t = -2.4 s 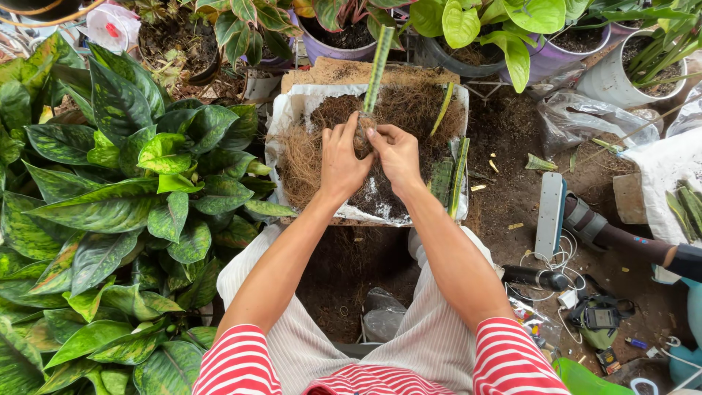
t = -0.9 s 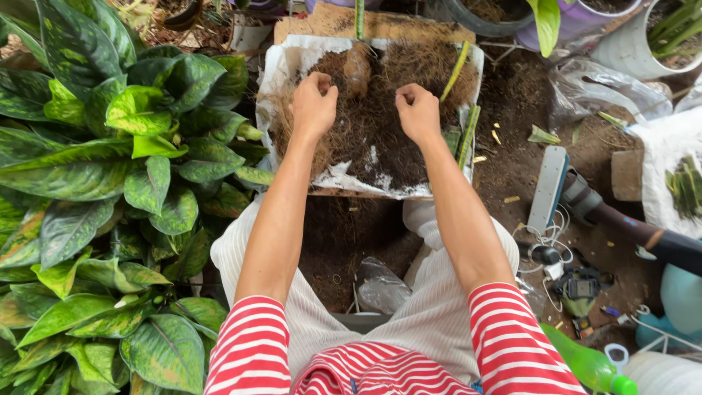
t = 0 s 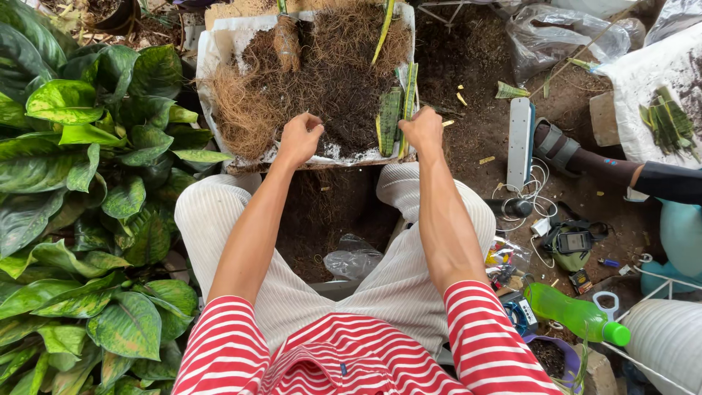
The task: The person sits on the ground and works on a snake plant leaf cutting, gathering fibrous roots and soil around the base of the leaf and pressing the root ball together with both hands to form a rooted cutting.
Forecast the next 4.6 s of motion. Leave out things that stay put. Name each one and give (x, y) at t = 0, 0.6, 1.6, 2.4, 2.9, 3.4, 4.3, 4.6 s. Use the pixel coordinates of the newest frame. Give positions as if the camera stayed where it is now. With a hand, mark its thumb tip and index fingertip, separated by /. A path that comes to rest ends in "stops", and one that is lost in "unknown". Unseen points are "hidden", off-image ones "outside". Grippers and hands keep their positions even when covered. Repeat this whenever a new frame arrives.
long yellow-edged snake plant leaf cutting: (409, 104) (425, 91) (328, 110) (328, 158) (314, 134) (284, 43) (264, 23) (242, 33)
left hand: (325, 122)/(321, 118) (341, 126)/(339, 121) (341, 146)/(336, 132) (340, 186)/(341, 177) (334, 163)/(334, 152) (310, 95)/(309, 87) (300, 84)/(291, 67) (289, 86)/(280, 71)
right hand: (399, 119)/(414, 114) (402, 95)/(413, 99) (331, 122)/(345, 118) (327, 160)/(341, 155) (322, 142)/(330, 134) (325, 81)/(330, 74) (329, 123)/(338, 79) (322, 113)/(343, 68)

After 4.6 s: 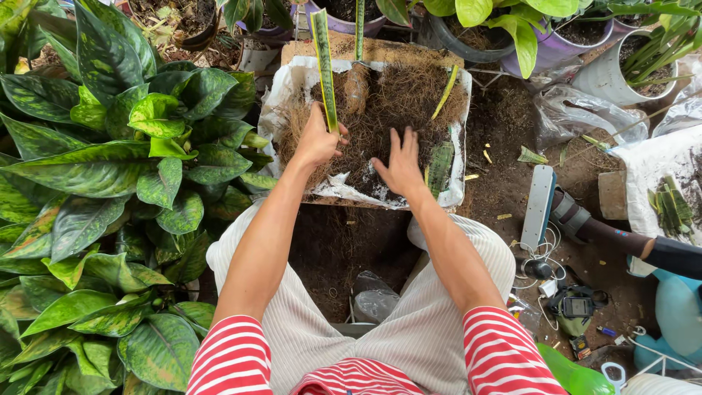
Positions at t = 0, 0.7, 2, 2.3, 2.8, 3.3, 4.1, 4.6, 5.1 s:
long yellow-edged snake plant leaf cutting: (326, 77) (311, 82) (376, 67) (375, 70) (397, 71) (392, 70) (393, 73) (401, 61) (403, 58)
left hand: (339, 124)/(333, 109) (326, 134)/(315, 101) (379, 112)/(377, 110) (386, 121)/(376, 111) (380, 118)/(393, 116) (375, 117)/(388, 115) (380, 111)/(399, 112) (378, 106)/(396, 109) (383, 102)/(400, 100)
right hand: (365, 153)/(392, 116) (355, 168)/(385, 128) (405, 102)/(411, 106) (402, 106)/(401, 111) (405, 99)/(400, 108) (402, 102)/(403, 99) (409, 107)/(414, 98) (408, 106)/(406, 96) (404, 108)/(403, 101)

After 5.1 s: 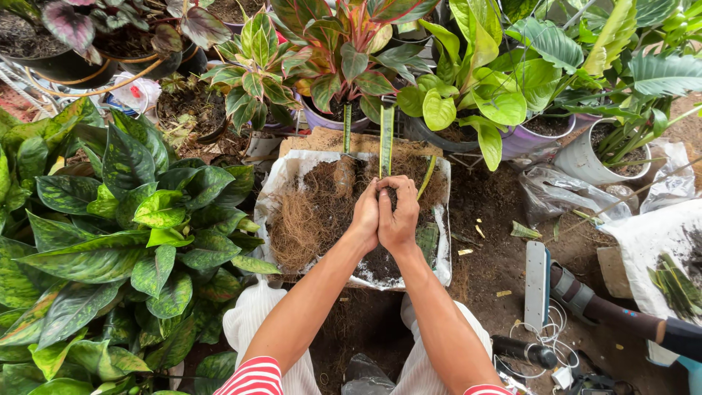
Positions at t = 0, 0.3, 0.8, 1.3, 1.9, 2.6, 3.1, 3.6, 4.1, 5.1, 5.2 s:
long yellow-edged snake plant leaf cutting: (386, 148) (391, 148) (385, 143) (387, 139) (373, 134) (365, 132) (367, 127) (394, 142) (388, 141) (375, 135) (373, 135)
left hand: (372, 183)/(388, 181) (374, 181)/(391, 184) (365, 179)/(382, 181) (366, 178)/(378, 174) (368, 171)/(382, 179) (355, 168)/(373, 185) (348, 164)/(375, 183) (363, 169)/(377, 200) (354, 175)/(366, 178) (340, 168)/(376, 177) (341, 166)/(378, 177)
right hand: (386, 192)/(385, 186) (388, 189)/(387, 181) (385, 180)/(379, 187) (381, 178)/(398, 161) (382, 179)/(375, 165) (371, 185)/(364, 179) (372, 188)/(363, 186) (394, 177)/(365, 178) (376, 187)/(352, 190) (371, 195)/(366, 185) (370, 195)/(364, 184)

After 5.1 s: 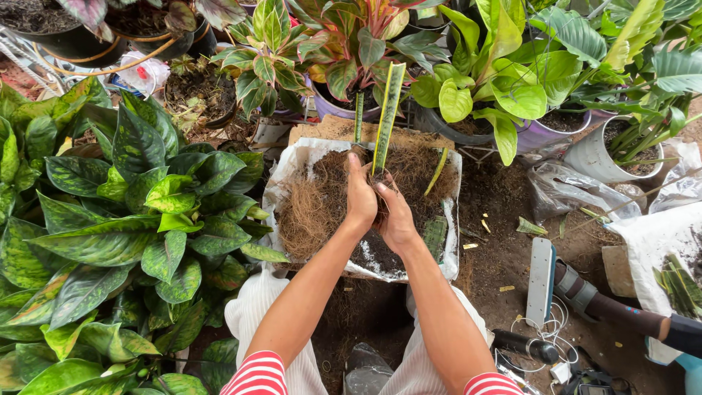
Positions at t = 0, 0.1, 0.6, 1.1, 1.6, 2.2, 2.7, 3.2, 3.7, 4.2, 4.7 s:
long yellow-edged snake plant leaf cutting: (386, 125) (385, 125) (384, 126) (383, 125) (351, 129) (340, 135) (344, 136) (364, 128) (383, 127) (370, 125) (374, 127)
left hand: (350, 158)/(385, 168) (351, 156)/(387, 169) (355, 156)/(389, 172) (355, 156)/(386, 167) (372, 159)/(374, 157) (367, 164)/(366, 159) (368, 164)/(363, 156) (379, 162)/(382, 165) (367, 159)/(390, 188) (354, 158)/(381, 173) (353, 157)/(382, 173)
right hand: (381, 186)/(375, 176) (379, 186)/(374, 175) (382, 190)/(384, 171) (380, 192)/(384, 169) (378, 185)/(392, 169) (376, 187)/(377, 178) (397, 174)/(393, 175) (382, 181)/(374, 186) (386, 182)/(376, 176) (378, 183)/(372, 169) (375, 188)/(374, 170)

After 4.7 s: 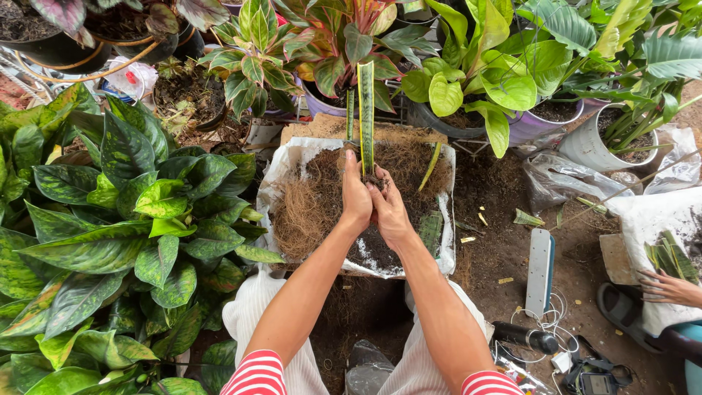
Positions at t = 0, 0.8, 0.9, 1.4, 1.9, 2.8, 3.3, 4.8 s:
long yellow-edged snake plant leaf cutting: (366, 124) (360, 119) (358, 120) (355, 119) (356, 123) (378, 163) (372, 190) (362, 200)
left hand: (346, 154)/(376, 169) (343, 153)/(371, 162) (341, 154)/(371, 163) (341, 152)/(365, 153) (347, 152)/(371, 160) (372, 190)/(393, 219) (362, 219)/(388, 238) (362, 233)/(376, 241)
right hand: (369, 185)/(368, 167) (370, 188)/(370, 166) (371, 190)/(371, 166) (371, 193)/(373, 165) (373, 191)/(372, 166) (383, 216)/(368, 210) (372, 240)/(362, 233) (371, 245)/(359, 240)

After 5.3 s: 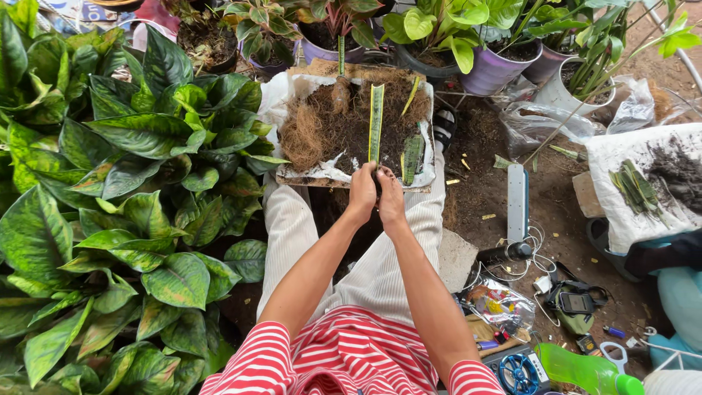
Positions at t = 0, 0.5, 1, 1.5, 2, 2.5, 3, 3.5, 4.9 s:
long yellow-edged snake plant leaf cutting: (375, 129) (365, 114) (372, 84) (367, 77) (362, 85) (353, 86) (343, 87) (353, 83) (353, 80)
left hand: (371, 157)/(388, 170) (353, 133)/(375, 159) (351, 95)/(378, 126) (348, 91)/(378, 117) (344, 99)/(374, 121) (334, 102)/(365, 115) (332, 99)/(360, 116) (340, 95)/(367, 120) (349, 92)/(382, 108)
right hand: (380, 166)/(370, 166) (366, 152)/(358, 158) (364, 119)/(359, 120) (369, 109)/(362, 108) (363, 118)/(358, 115) (364, 125)/(361, 118) (364, 125)/(358, 114) (370, 120)/(359, 110) (377, 112)/(360, 107)

